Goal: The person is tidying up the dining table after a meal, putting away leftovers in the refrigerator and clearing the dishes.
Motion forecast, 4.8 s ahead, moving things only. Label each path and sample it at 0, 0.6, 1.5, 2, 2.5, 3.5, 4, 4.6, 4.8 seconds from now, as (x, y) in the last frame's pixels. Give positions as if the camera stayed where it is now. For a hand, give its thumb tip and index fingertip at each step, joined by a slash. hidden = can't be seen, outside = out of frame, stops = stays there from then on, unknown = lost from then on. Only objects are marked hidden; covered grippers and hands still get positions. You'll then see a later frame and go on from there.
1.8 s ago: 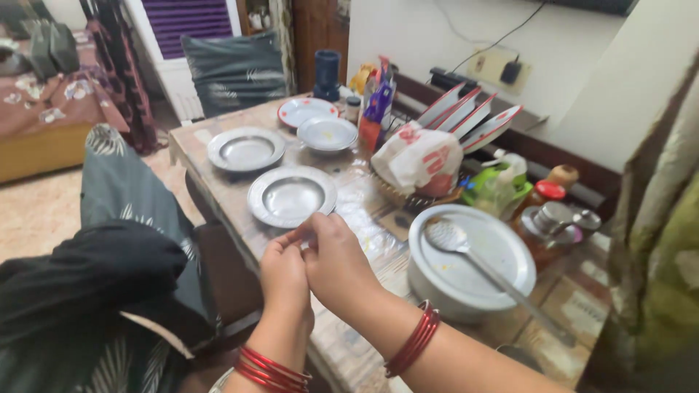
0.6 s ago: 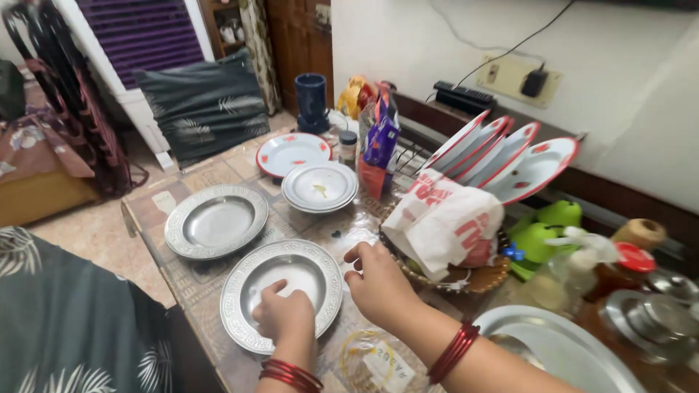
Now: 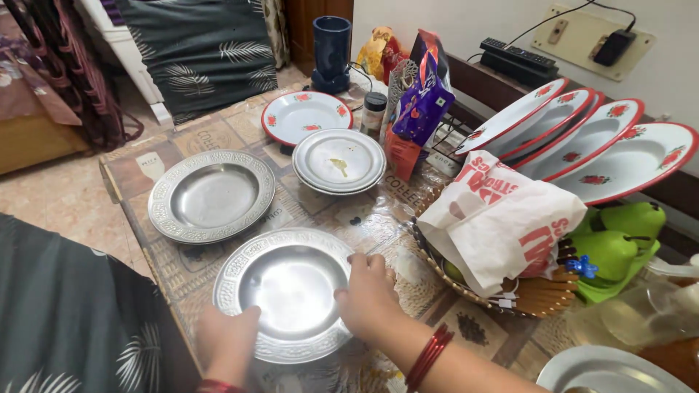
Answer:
steel plate with embossed rim: (288, 294) (230, 218) (209, 214) (215, 238) (317, 207) (411, 125) (479, 116) (488, 121) (490, 122)
steel plate with embossed rim: (212, 195) (212, 195) (211, 208) (215, 234) hidden hidden hidden (485, 118) (487, 119)
left hand: (255, 311)/(227, 318) (215, 243)/(200, 254) (210, 235)/(208, 242) (213, 270)/(202, 288) (272, 238)/(262, 226) (388, 172)/(376, 171) (428, 147)/(437, 148) (429, 153)/(441, 157) (431, 165)/(435, 155)
right hand: (339, 296)/(354, 258) (305, 253)/(319, 227) (291, 254)/(301, 244) (295, 243)/(318, 226) (377, 184)/(409, 178) (464, 73)/(477, 31) (547, 51)/(561, 46) (555, 66)/(592, 57) (550, 70)/(584, 61)

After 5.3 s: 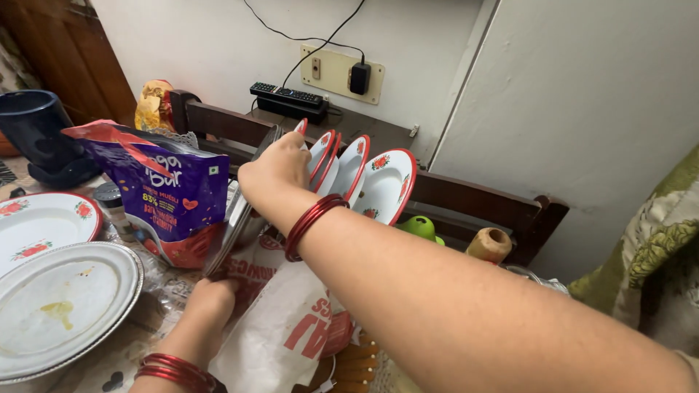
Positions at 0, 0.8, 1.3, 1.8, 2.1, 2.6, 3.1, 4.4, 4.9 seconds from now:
steel plate with embossed rim: (238, 213) (295, 140) (282, 161) (320, 129) (370, 135) (350, 172) (335, 115) (245, 214) (246, 208)
steel plate with embossed rim: (233, 211) (286, 137) (274, 159) (313, 126) (362, 132) (344, 169) (328, 114) (240, 212) (240, 206)
left hand: (236, 282)/(248, 282) (273, 248)/(252, 228) (294, 253)/(284, 235) (294, 238)/(287, 220) (308, 228)/(300, 207) (303, 235)/(291, 213) (274, 239)/(262, 214) (241, 244)/(238, 240) (233, 236)/(222, 230)
right hand: (255, 170)/(294, 146) (327, 28)/(359, 28) (309, 64)/(346, 51) (366, 4)/outside (408, 14)/(431, 6) (377, 72)/(410, 53) outside (255, 142)/(292, 133) (249, 147)/(278, 138)

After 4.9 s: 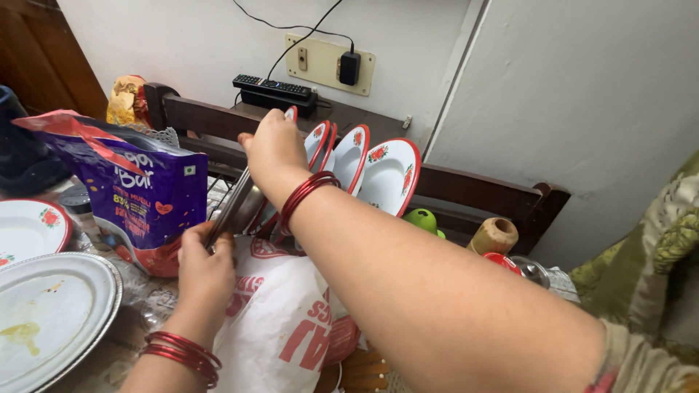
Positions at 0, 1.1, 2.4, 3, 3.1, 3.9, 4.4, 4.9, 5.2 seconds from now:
steel plate with embossed rim: (238, 204) (249, 191) stops
clear spray bottle: (474, 358) (474, 358) (474, 358) (474, 358) (474, 358) (447, 325) (454, 342) (604, 385) outside
left hand: (226, 235)/(213, 228) (212, 240)/(193, 216) outside outside/(556, 390) outside/(511, 372) (449, 313)/(402, 295) (463, 311)/(430, 305) (599, 295)/(549, 266) outside/(584, 352)
right hand: (239, 137)/(270, 127) (228, 181)/(245, 151) outside outside/(654, 383) outside/(642, 377) (506, 370)/(515, 300) (501, 368)/(508, 306) outside/(585, 268) unknown

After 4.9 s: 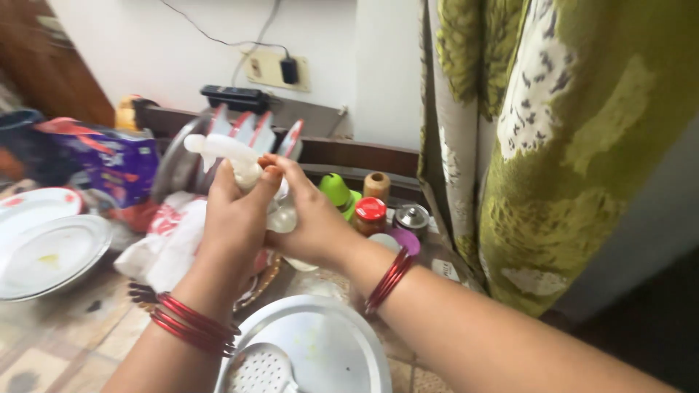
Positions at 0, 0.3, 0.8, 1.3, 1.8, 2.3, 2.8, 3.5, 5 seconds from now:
clear spray bottle: (275, 213) (234, 264) outside outside outside outside outside outside outside
left hand: (273, 170)/(266, 163) (202, 175)/(196, 169) outside/(74, 374) outside outside outside outside outside outside
right hand: (252, 240)/(265, 157) (181, 283)/(185, 164) outside outside outside outside outside outside outside

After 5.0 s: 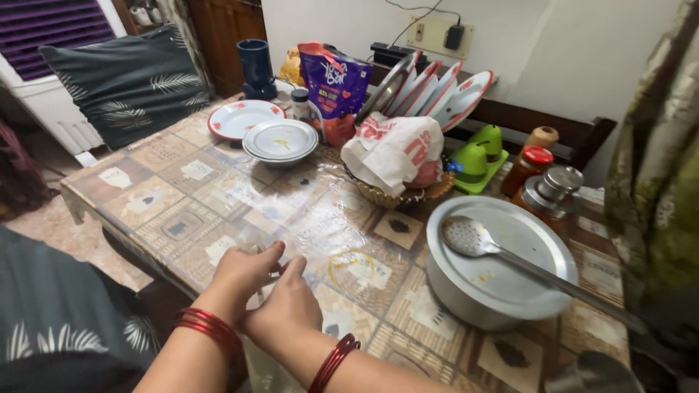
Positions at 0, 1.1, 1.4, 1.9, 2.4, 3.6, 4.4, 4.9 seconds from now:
clear spray bottle: (262, 322) outside outside (466, 373) (456, 354) (466, 344) outside outside
aluminium pot with lid and slotted spoon: (500, 260) (500, 260) (500, 260) (486, 263) (480, 258) (497, 244) (505, 247) (505, 247)
left hand: (280, 247)/(274, 266) (436, 320)/(419, 336) (456, 313)/(439, 315) (466, 292)/(442, 297) (460, 291)/(437, 280) (481, 279)/(451, 272) (396, 321)/(382, 337) (353, 304)/(344, 307)
right hand: (227, 305)/(287, 268) outside/(462, 365) outside/(475, 332) (554, 299)/(559, 300) (580, 284)/(566, 283) (562, 284)/(575, 271) outside/(414, 356) outside/(374, 327)

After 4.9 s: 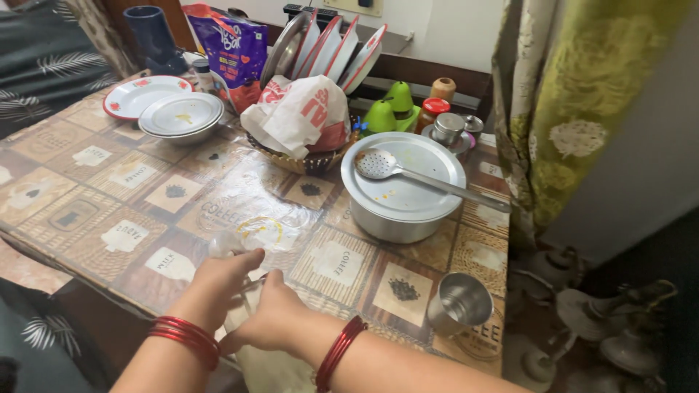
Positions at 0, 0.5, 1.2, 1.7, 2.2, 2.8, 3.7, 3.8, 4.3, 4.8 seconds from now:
clear spray bottle: (257, 333) (186, 314) (187, 302) (230, 329) outside outside outside outside (323, 363) (217, 295)
left hand: (259, 253)/(256, 259) (199, 242)/(191, 258) (226, 243)/(212, 245) (268, 266)/(252, 271) (329, 328)/(309, 340) (405, 351)/(387, 363) (413, 333)/(391, 347) (405, 327)/(385, 344) (321, 268)/(309, 279) (209, 207)/(204, 215)
right hand: (222, 352)/(283, 271) (141, 322)/(213, 257) (144, 301)/(226, 265) (200, 329)/(264, 292) outside/(313, 345) outside outside/(436, 392) outside/(424, 361) (298, 354)/(332, 295) (181, 290)/(230, 242)

